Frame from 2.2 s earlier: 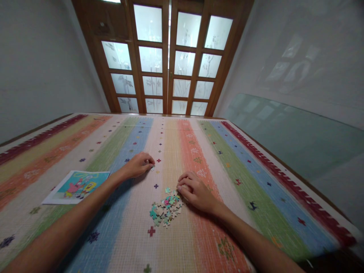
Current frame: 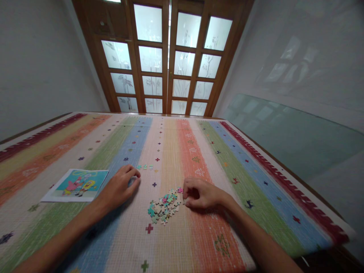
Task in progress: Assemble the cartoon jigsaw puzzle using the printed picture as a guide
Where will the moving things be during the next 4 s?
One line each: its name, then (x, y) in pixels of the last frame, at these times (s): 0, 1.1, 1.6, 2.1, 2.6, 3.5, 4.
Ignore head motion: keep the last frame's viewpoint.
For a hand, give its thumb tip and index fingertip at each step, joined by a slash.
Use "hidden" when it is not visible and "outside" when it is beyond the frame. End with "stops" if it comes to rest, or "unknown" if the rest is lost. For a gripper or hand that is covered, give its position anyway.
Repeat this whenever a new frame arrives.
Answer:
teal puzzle piece: hidden hidden hidden (150, 211) (150, 214) (138, 174) (137, 174)
left hand: (139, 178)/(139, 180) (131, 176)/(131, 178) (123, 177)/(127, 182) (131, 179)/(132, 180) (149, 215)/(148, 218) (136, 173)/(133, 177) (150, 201)/(151, 202)
right hand: (188, 204)/(187, 202) (179, 194)/(178, 193) (180, 194)/(179, 195) (180, 198)/(178, 199) (180, 198)/(178, 201) (180, 199)/(177, 201) (178, 195)/(176, 198)

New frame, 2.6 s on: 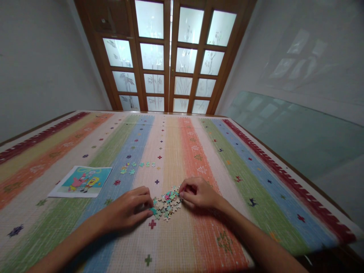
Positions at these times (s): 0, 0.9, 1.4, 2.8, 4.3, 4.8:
teal puzzle piece: (153, 210) (141, 171) stops
aqua puzzle piece: hidden hidden hidden (155, 195) hidden (147, 172)
left hand: (152, 211)/(151, 214) (138, 170)/(136, 174) (153, 198)/(154, 198) (150, 192)/(152, 195) (155, 186)/(157, 188) (160, 206)/(160, 210)
right hand: (182, 195)/(180, 198) (182, 196)/(179, 198) (180, 192)/(179, 195) (167, 210)/(162, 207) (168, 208)/(164, 206) (169, 206)/(164, 207)

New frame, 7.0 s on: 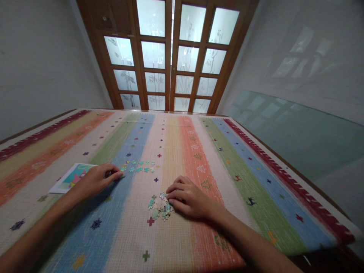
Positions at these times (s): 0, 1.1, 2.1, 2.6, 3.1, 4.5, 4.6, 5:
light blue puzzle piece: hidden hidden hidden (155, 217) (156, 218) (130, 177) stops
left hand: (123, 173)/(119, 178) (120, 178)/(119, 179) (148, 209)/(157, 202) (153, 216)/(154, 221) (153, 218)/(153, 221) (128, 177)/(123, 176) stops

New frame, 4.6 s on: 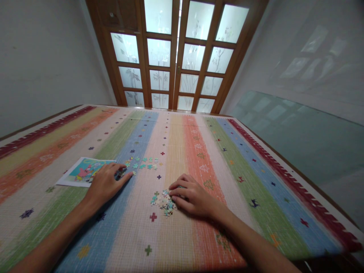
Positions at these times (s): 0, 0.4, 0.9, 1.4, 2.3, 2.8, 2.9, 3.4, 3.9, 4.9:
pastel puzzle piece: hidden hidden hidden hidden (160, 194) (158, 188) (157, 188) (141, 170) (143, 175) (142, 175)
left hand: (132, 172)/(126, 171) (131, 173)/(127, 171) (160, 199)/(162, 195) (162, 196)/(162, 200) (157, 196)/(162, 194) (156, 189)/(157, 191) (155, 187)/(157, 190) (138, 173)/(140, 173) (141, 178)/(143, 179) (167, 198)/(166, 203)
right hand: (172, 199)/(168, 200) (173, 197)/(170, 200) (172, 202)/(173, 205) (173, 201)/(169, 200) (174, 192)/(173, 196) (176, 190)/(176, 195) (176, 190)/(176, 196) (176, 190)/(176, 196) (175, 190)/(176, 196) (175, 193)/(175, 197)

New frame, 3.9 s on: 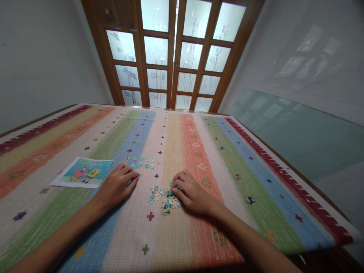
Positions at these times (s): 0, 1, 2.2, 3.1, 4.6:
mint green puzzle piece: hidden (166, 195) (148, 174) stops
left hand: (138, 178)/(140, 178) (165, 197)/(164, 202) (140, 174)/(141, 176) (146, 184)/(149, 178) (154, 196)/(158, 187)
right hand: (173, 189)/(173, 195) (172, 192)/(173, 196) (172, 191)/(171, 195) (171, 191)/(170, 195) (170, 208)/(166, 196)

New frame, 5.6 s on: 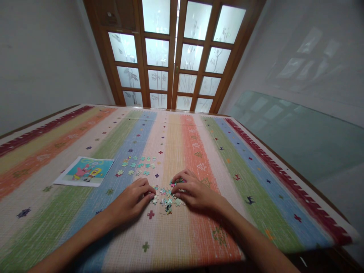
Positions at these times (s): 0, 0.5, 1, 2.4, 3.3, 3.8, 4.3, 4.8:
pastel puzzle piece: hidden (154, 199) (151, 176) stops
cream puzzle piece: hidden hidden hidden hidden hidden (162, 210) (128, 188) (118, 181)
left hand: (154, 194)/(155, 200) (156, 203)/(155, 203) (151, 174)/(149, 177) (159, 198)/(158, 201) (153, 198)/(156, 201) (160, 214)/(160, 215) (125, 191)/(126, 191) (111, 186)/(116, 187)
right hand: (175, 195)/(172, 197) (173, 198)/(171, 197) (173, 198)/(171, 198) (175, 210)/(171, 204) (167, 213)/(165, 205) (168, 211)/(164, 206) (169, 211)/(166, 209) (167, 212)/(166, 210)

